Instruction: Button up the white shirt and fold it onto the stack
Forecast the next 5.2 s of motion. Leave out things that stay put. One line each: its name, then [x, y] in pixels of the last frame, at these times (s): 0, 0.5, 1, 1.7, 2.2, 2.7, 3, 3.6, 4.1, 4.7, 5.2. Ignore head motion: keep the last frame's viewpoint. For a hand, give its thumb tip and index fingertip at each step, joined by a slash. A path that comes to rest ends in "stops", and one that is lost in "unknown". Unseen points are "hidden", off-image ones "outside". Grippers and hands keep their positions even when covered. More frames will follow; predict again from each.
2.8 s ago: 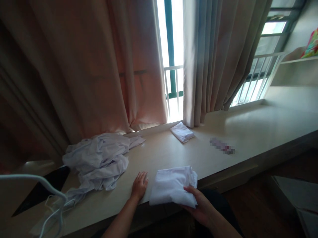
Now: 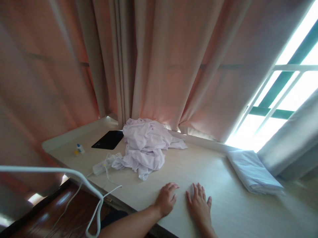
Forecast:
white button-up shirt: [144, 155] [149, 151] [156, 144] [174, 219] [168, 224] outside outside outside outside outside outside
right hand: [188, 195]/[191, 186] [189, 191]/[194, 183] [190, 192]/[194, 184] [223, 222]/[221, 197] outside unknown

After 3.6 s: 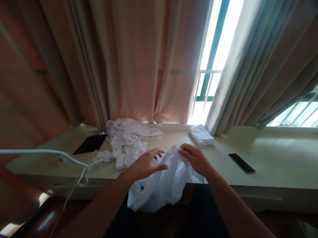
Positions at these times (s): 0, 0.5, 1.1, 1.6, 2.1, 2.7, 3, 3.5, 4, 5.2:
white button-up shirt: [161, 181] [161, 179] [157, 183] [155, 180] [156, 179] [155, 177] [153, 177] [150, 174] [152, 168] [147, 149]
left hand: [166, 167]/[165, 154] [165, 158]/[162, 162] [163, 163]/[161, 166] [156, 167]/[154, 167] [153, 159]/[146, 163] [148, 153]/[142, 155] [147, 158]/[143, 160] [134, 149]/[129, 152] [135, 141]/[130, 143] [115, 108]/[111, 112]
right hand: [179, 150]/[180, 155] [182, 166]/[182, 167] [167, 170]/[167, 165] [169, 171]/[173, 172] [169, 175]/[176, 172] [173, 174]/[172, 169] [169, 170]/[170, 164] [181, 162]/[179, 164] [187, 153]/[181, 152] [198, 118]/[198, 124]

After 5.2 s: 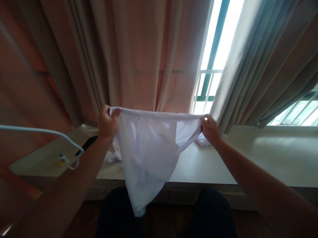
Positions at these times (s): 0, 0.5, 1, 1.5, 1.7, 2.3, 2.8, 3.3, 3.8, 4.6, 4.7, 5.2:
white button-up shirt: [152, 149] [168, 112] [168, 142] [165, 156] [166, 157] [165, 155] [166, 159] [167, 161] stops
left hand: [119, 109]/[115, 113] [103, 48]/[94, 41] [134, 93]/[132, 95] [155, 134]/[152, 133] [161, 142]/[158, 143] [165, 147]/[164, 145] [164, 149]/[161, 148] [168, 151]/[165, 150] [167, 153]/[167, 155] [164, 154]/[163, 156] [162, 153]/[163, 156] [165, 154]/[166, 158]
right hand: [201, 118]/[201, 123] [244, 31]/[234, 48] unknown

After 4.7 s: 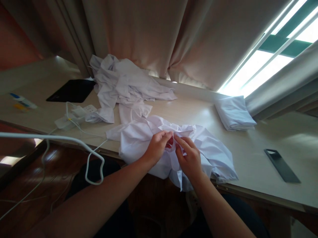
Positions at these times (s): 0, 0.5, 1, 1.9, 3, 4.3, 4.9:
left hand: [174, 134]/[174, 140] [178, 138]/[177, 144] [178, 140]/[177, 145] [181, 144]/[179, 149] [182, 144]/[179, 149] [183, 146]/[180, 149] [183, 147]/[180, 149]
right hand: [179, 147]/[174, 136] [182, 146]/[179, 142] [178, 146]/[179, 144] [181, 148]/[180, 147] [182, 148]/[181, 149] stops

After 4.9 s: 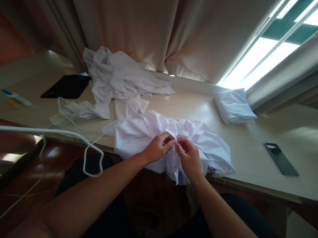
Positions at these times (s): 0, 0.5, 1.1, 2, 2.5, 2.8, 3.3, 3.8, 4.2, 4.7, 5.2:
left hand: [177, 142]/[175, 143] [177, 143]/[175, 145] [177, 143]/[175, 145] [176, 145]/[174, 145] [177, 145]/[174, 146] [176, 143]/[174, 146] [175, 140]/[175, 142] [177, 141]/[178, 137] [178, 142]/[175, 142] [178, 140]/[175, 141] [176, 139]/[173, 140]
right hand: [176, 144]/[176, 144] [176, 144]/[175, 144] [176, 144]/[175, 144] [175, 144]/[175, 145] [175, 144]/[175, 145] [176, 143]/[176, 145] [178, 142]/[179, 143] [181, 141]/[181, 140] stops

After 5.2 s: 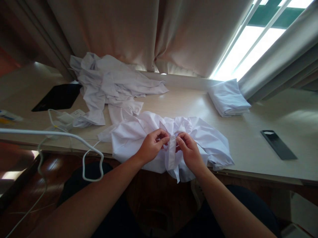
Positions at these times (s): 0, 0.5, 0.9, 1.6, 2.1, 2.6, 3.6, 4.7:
white button-up shirt: [171, 145] [172, 145] [174, 144] [176, 144] [178, 144] [180, 143] [177, 143] [173, 144]
left hand: [171, 138]/[168, 139] [169, 137]/[168, 131] [165, 138]/[165, 136] [164, 135]/[165, 135] [165, 135]/[165, 135] [171, 142]/[174, 146] [173, 137]/[171, 139] [157, 124]/[157, 129]
right hand: [177, 138]/[177, 141] [177, 140]/[176, 144] [188, 133]/[187, 136] [192, 131]/[190, 135] [191, 131]/[189, 135] [190, 130]/[188, 134] [170, 145]/[175, 146] [185, 136]/[182, 138]

